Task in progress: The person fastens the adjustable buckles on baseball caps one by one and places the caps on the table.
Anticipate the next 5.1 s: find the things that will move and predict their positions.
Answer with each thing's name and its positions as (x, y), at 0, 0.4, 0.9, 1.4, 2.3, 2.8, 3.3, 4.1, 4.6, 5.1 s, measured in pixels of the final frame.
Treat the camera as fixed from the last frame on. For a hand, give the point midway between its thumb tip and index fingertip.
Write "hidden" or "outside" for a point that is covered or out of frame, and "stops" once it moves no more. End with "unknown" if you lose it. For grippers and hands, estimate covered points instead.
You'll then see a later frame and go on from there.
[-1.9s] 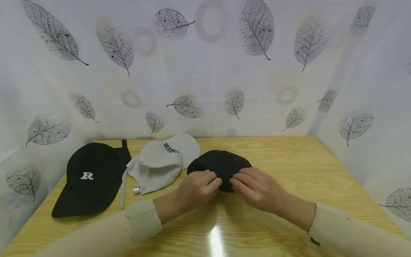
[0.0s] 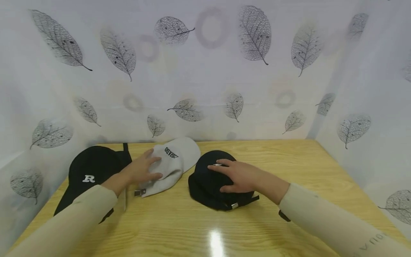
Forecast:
dark navy baseball cap: (216, 181) (218, 181) (230, 181) (238, 180) (261, 173) (274, 169) (284, 166) (296, 164) (301, 162) (303, 161)
white baseball cap with lettering: (166, 165) (165, 165) (165, 165) (165, 165) (178, 169) (188, 173) (196, 174) (202, 174) (205, 174) (206, 173)
left hand: (161, 167) (162, 169) (162, 170) (162, 170) (173, 176) (181, 183) (188, 185) (195, 186) (201, 186) (208, 185)
right hand: (214, 179) (216, 181) (229, 180) (236, 179) (257, 172) (270, 168) (280, 165) (293, 161) (299, 159) (302, 157)

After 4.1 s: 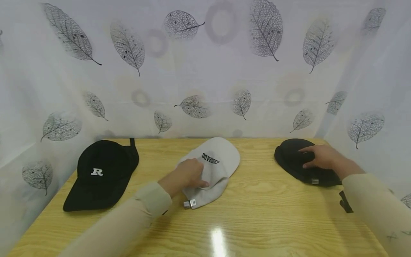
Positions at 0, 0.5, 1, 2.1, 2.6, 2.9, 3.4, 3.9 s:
dark navy baseball cap: (305, 163) (310, 162) (312, 161) stops
left hand: (202, 182) (208, 183) (214, 182) (218, 177) (214, 176) (205, 172) (203, 174) (194, 172)
right hand: (301, 160) (308, 158) (311, 156) (252, 179) (236, 191) (229, 201) (225, 209) (230, 201)

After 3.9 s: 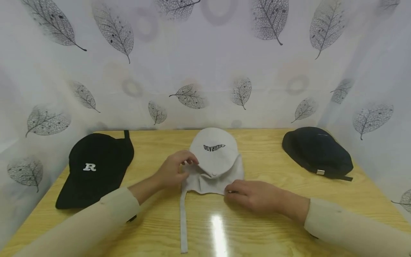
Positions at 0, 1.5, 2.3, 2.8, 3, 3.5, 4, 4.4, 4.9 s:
left hand: (191, 167) (196, 227) (212, 231) (212, 223) (213, 222) (218, 203) (208, 188) stops
right hand: (229, 198) (228, 201) (230, 201) (227, 196) (226, 195) (226, 192) (224, 190) stops

